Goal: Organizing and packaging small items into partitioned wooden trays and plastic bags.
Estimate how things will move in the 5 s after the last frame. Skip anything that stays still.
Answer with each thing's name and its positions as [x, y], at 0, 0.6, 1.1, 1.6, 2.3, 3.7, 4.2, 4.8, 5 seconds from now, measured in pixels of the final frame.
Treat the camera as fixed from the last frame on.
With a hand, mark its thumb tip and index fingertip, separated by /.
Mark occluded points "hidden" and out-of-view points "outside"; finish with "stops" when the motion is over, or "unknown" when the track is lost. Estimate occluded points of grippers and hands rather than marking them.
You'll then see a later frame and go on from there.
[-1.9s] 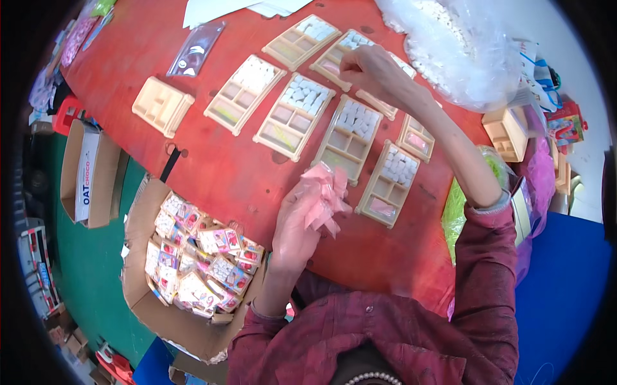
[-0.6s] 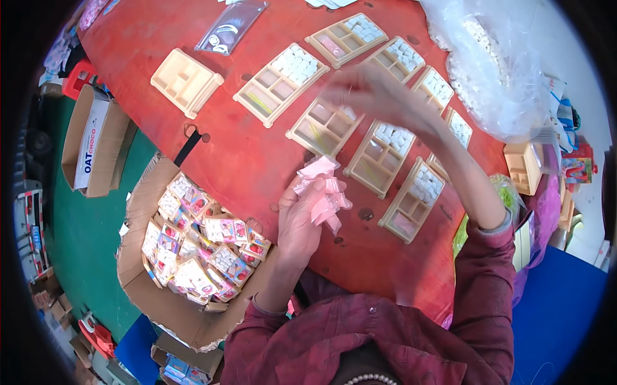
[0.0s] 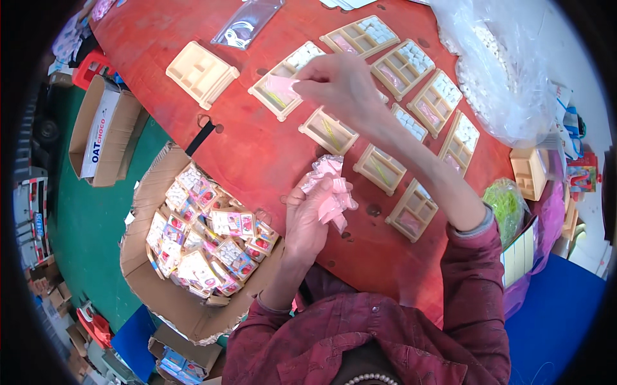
bunch of pink packets: [330, 191] [331, 195] [326, 190] [327, 190] [332, 196] [336, 217] [363, 225] [541, 249] [556, 230]
small pink packet: hidden hidden [341, 169] [332, 132] stops
small pink packet: hidden hidden hidden hidden [386, 156] [382, 168] stops
left hand: [324, 178]/[336, 171] [325, 176]/[338, 170] [314, 175]/[328, 167] [313, 176]/[330, 173] [322, 178]/[332, 171] [343, 201]/[348, 195] [384, 208]/[386, 205] [555, 255]/[553, 256] [569, 230]/[565, 234]
right hand: [300, 87]/[304, 90] [323, 157]/[328, 157] [342, 158]/[344, 162] [348, 128]/[352, 126] [386, 141]/[386, 142] [361, 210]/[363, 209] [446, 260]/[444, 252] [486, 302]/[487, 298] [487, 300]/[488, 296]

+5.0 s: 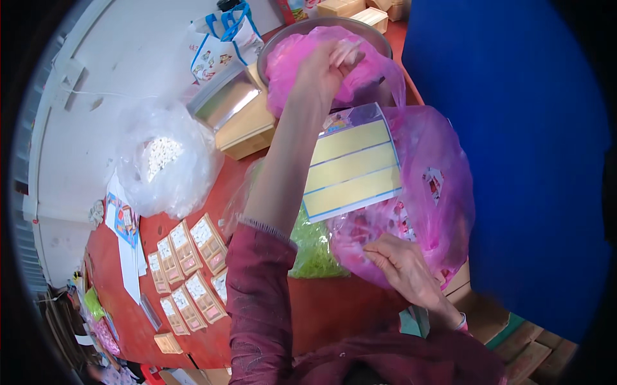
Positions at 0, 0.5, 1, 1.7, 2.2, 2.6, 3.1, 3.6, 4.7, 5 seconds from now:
pink plastic bag of strawberry packets: [413, 197] [413, 197] [424, 205] [422, 203] [417, 201] [411, 203] [417, 210] [419, 213] [382, 234] [382, 234]
bunch of strawberry packets: hidden hidden hidden hidden hidden hidden [415, 206] [424, 209] [298, 291] [291, 295]
left hand: [332, 32]/[342, 38] [328, 44]/[343, 53] [384, 248]/[388, 232] [368, 217]/[371, 207] [357, 225]/[363, 215] [350, 238]/[356, 227] [343, 245]/[350, 234] [368, 269]/[364, 248] [270, 280]/[283, 271] [270, 281]/[283, 271]
right hand: [372, 255]/[372, 248] [408, 241]/[410, 231] [416, 218]/[411, 202] [378, 213]/[385, 190] [382, 216]/[383, 199] [392, 205]/[385, 195] [418, 210]/[414, 198] [427, 219]/[422, 209] [296, 290]/[277, 279] [297, 290]/[292, 277]

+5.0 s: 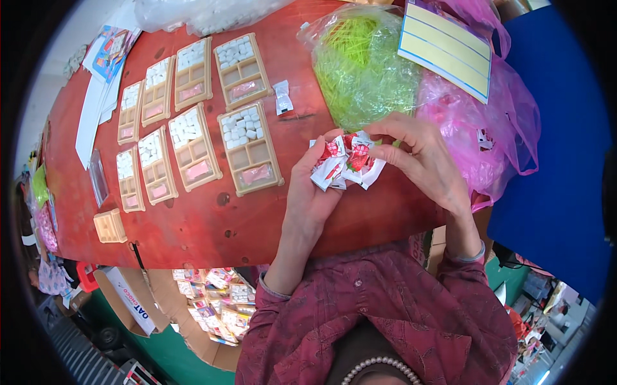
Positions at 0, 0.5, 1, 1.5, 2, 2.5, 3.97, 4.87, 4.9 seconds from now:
bunch of strawberry packets: [347, 162] [340, 166] [338, 168] [323, 201] [262, 236] [266, 233] [258, 232] stops
strawberry candy packet: hidden hidden hidden [328, 144] [254, 179] [256, 175] [266, 174] stops
strawberry candy packet: hidden hidden hidden hidden [338, 218] [338, 218] [296, 151] [302, 131] [293, 125]
left hand: [314, 138]/[336, 130] [313, 141]/[335, 134] [315, 143]/[335, 135] [299, 179]/[320, 172] [238, 224]/[253, 213] [241, 221]/[259, 209] [234, 221]/[249, 208] stops
right hand: [377, 151]/[372, 133] [358, 168]/[356, 140] [358, 167]/[365, 152] [323, 131]/[327, 127] [246, 176]/[245, 173] [266, 178]/[263, 172] [316, 136]/[302, 134] [321, 139]/[321, 124] [312, 129]/[313, 116]

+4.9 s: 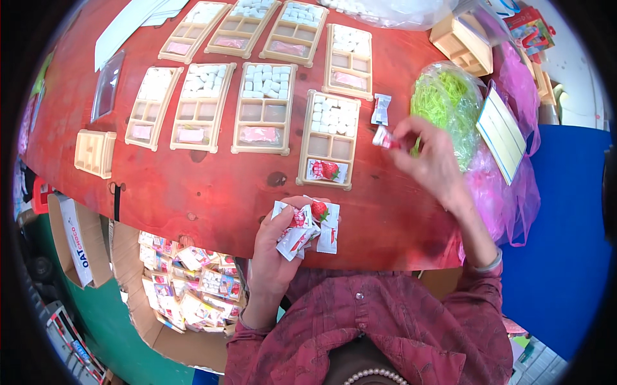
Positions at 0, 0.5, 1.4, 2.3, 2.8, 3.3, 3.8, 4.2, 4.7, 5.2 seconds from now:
bunch of strawberry packets: [306, 227] [306, 227] [309, 227] [306, 217] [284, 215] [281, 214] [284, 214] stops
strawberry candy packet: [387, 140] [348, 81] stops
strawberry candy packet: [381, 109] [381, 109] [374, 119] [308, 74] [268, 52] hidden hidden hidden hidden hidden
strawberry candy packet: hidden hidden hidden [316, 198] [272, 127] [258, 133] stops
strawberry candy packet: hidden hidden hidden hidden hidden [284, 192] [283, 168] [298, 30] [285, 46] [279, 46]
left hand: [280, 207]/[303, 199] [281, 207]/[305, 200] [288, 208]/[310, 200] [296, 198]/[301, 194] [266, 200]/[278, 192] [261, 200]/[272, 190] [264, 196]/[276, 186] stops
right hand: [395, 151]/[401, 140] [376, 80]/[381, 77] [364, 103]/[359, 104] [331, 190]/[324, 183] [283, 121]/[285, 120] [293, 141]/[296, 135] [303, 159]/[305, 160] [311, 30]/[312, 33] [300, 37]/[297, 27] [289, 43]/[284, 38]

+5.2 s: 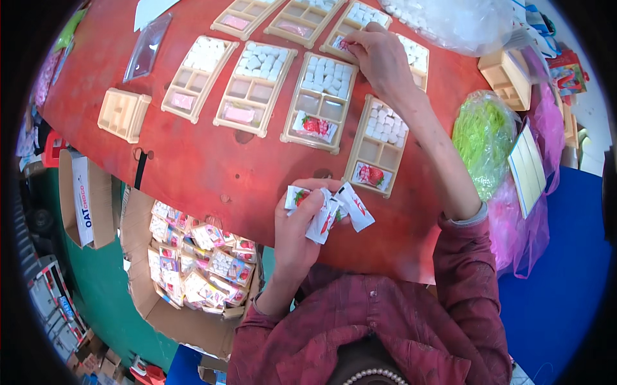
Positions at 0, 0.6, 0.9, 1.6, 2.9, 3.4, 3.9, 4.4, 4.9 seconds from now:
bunch of strawberry packets: [328, 210] [290, 200] [298, 200] [295, 204] [287, 193] stops
strawberry candy packet: hidden [320, 173] [304, 170] [311, 180] [291, 27] stops
strawberry candy packet: hidden hidden hidden hidden [282, 174] [272, 172] [277, 162] [257, 97] [230, 20]
left hand: [313, 191]/[324, 184] [280, 180]/[290, 170] [290, 180]/[302, 166] [293, 183]/[305, 176] [288, 184]/[297, 161] [259, 171]/[278, 145] [261, 169]/[287, 149] [271, 167]/[288, 150] [277, 170]/[294, 157]
right hand: [353, 44]/[349, 37] [329, 185]/[320, 164] [332, 176]/[322, 168] [329, 169]/[330, 169] [275, 158]/[274, 148] [274, 157]/[272, 145] [275, 141]/[276, 136] [264, 73]/[266, 77] [224, 2]/[230, 3]

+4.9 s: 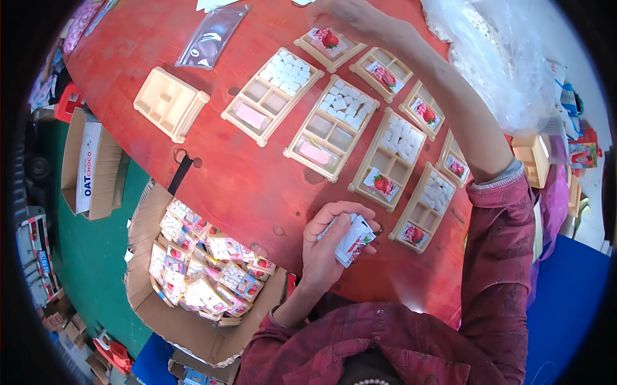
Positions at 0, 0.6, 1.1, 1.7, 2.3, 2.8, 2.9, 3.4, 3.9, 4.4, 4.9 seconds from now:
bunch of strawberry packets: [351, 239] [350, 238] [350, 237] [346, 227] [345, 234] [343, 227] [339, 227] [343, 232] [342, 222] [340, 223] [332, 220]
strawberry candy packet: hidden hidden hidden hidden [345, 212] [350, 203] [345, 207] [358, 215] [318, 152] [308, 160] [302, 170]
partitioned wooden tray: [332, 127] [332, 127] [332, 127] [332, 127] [332, 127] [332, 127] [332, 127] [332, 127] [332, 127] [320, 137] [316, 141]
left hand: [342, 216]/[359, 208] [341, 215]/[358, 208] [339, 215]/[356, 207] [327, 212]/[347, 184] [349, 221]/[347, 187] [334, 213]/[338, 183] [336, 213]/[336, 183] [359, 226]/[350, 189] [337, 223]/[330, 176] [339, 216]/[332, 182] [331, 216]/[324, 192]
right hand: [316, 19]/[321, 22] [352, 42]/[356, 37] [386, 73]/[387, 66] [379, 88]/[382, 83] [351, 209]/[356, 211] [373, 228]/[369, 217] [369, 245]/[364, 232] [361, 203]/[358, 195] [344, 145]/[349, 147] [332, 159]/[340, 162] [321, 157]/[326, 150]

